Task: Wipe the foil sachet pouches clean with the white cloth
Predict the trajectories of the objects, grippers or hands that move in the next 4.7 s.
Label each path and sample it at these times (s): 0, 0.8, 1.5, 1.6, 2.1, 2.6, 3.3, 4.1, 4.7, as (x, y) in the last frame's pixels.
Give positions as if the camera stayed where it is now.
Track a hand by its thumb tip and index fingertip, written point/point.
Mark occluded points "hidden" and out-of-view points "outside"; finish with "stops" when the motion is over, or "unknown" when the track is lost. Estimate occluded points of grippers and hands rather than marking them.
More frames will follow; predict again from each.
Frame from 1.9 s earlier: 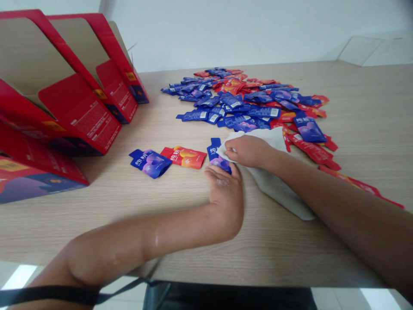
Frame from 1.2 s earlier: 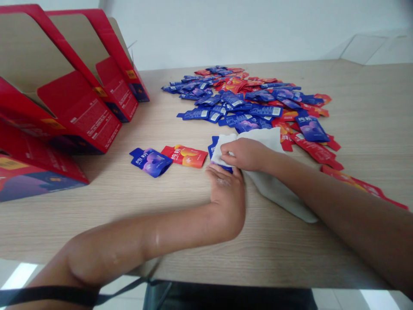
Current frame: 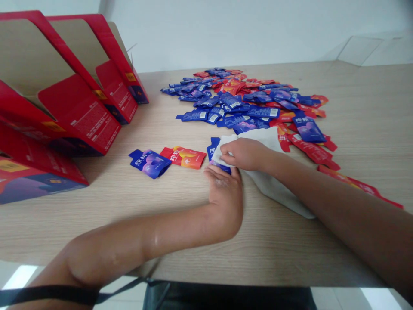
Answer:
right hand: (223, 157)/(230, 161) (221, 159)/(228, 163) (227, 145)/(231, 149) (223, 149)/(227, 153) (223, 154)/(223, 151) (227, 146)/(227, 147) (221, 159)/(222, 154) (220, 158)/(221, 157) (221, 150)/(222, 148)

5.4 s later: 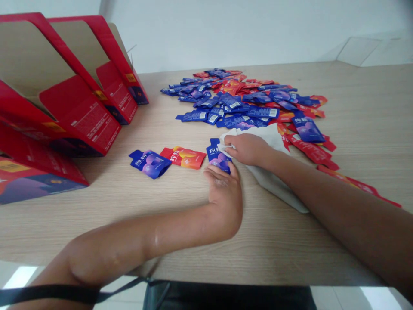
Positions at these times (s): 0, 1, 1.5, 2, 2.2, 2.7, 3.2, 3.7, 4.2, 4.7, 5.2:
right hand: (226, 149)/(228, 148) (226, 148)/(226, 147) (221, 160)/(222, 160) (225, 150)/(226, 149) (223, 150)/(224, 149) (222, 157)/(224, 157) (224, 151)/(226, 150) (221, 157)/(223, 157) (221, 150)/(222, 147) (221, 157)/(223, 157) (224, 150)/(225, 148)

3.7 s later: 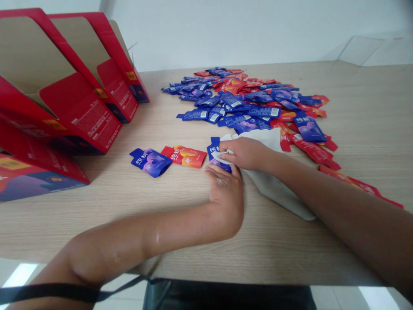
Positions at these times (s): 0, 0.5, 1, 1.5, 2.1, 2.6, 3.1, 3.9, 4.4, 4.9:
right hand: (222, 156)/(224, 156) (222, 149)/(223, 146) (222, 156)/(224, 156) (225, 149)/(226, 147) (223, 155)/(225, 154) (225, 147)/(226, 145) (223, 154)/(226, 154) (220, 156)/(222, 157) (227, 149)/(229, 148) (220, 158)/(223, 158)

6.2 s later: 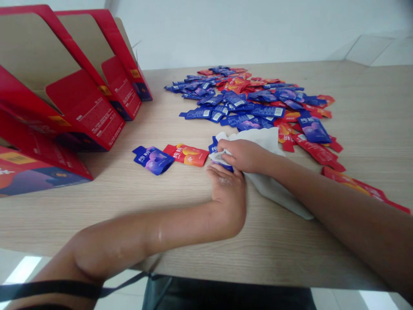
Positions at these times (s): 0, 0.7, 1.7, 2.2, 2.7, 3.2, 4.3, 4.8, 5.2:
white cloth: (265, 179) (262, 176) (267, 173) (265, 179) (268, 175) (269, 173) (268, 174) (266, 178) (270, 171)
right hand: (223, 156)/(220, 153) (223, 149)/(221, 147) (230, 147)/(230, 146) (222, 158)/(223, 158) (229, 150)/(229, 149) (229, 146)/(230, 145) (227, 146)/(226, 145) (224, 154)/(224, 154) (232, 144)/(234, 144)

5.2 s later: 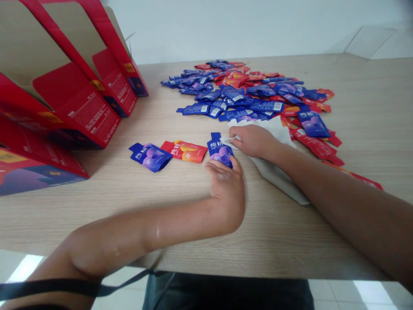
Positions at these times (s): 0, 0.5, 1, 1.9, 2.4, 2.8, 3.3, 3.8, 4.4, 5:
white cloth: (268, 166) (265, 172) (267, 169) (265, 173) (267, 169) (263, 174) (266, 170) (261, 174) (266, 170) (262, 174)
right hand: (230, 139)/(232, 139) (223, 150)/(223, 150) (228, 144)/(228, 144) (224, 148)/(224, 147) (228, 141)/(228, 139) (220, 151)/(220, 151) (226, 144)/(226, 144) (221, 149)/(220, 149) (227, 144)/(227, 143) (220, 153)/(220, 153)

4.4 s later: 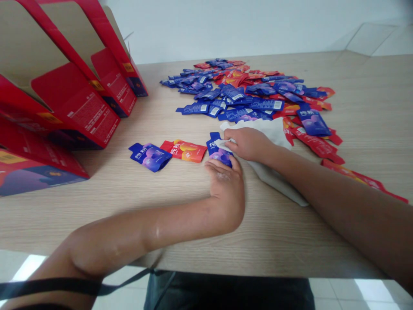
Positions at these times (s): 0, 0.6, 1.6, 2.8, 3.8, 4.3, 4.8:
right hand: (227, 143)/(227, 143) (220, 152)/(220, 152) (224, 145)/(223, 144) (224, 147)/(223, 146) (223, 147)/(224, 147) (226, 145)/(227, 144) (225, 140)/(225, 138)

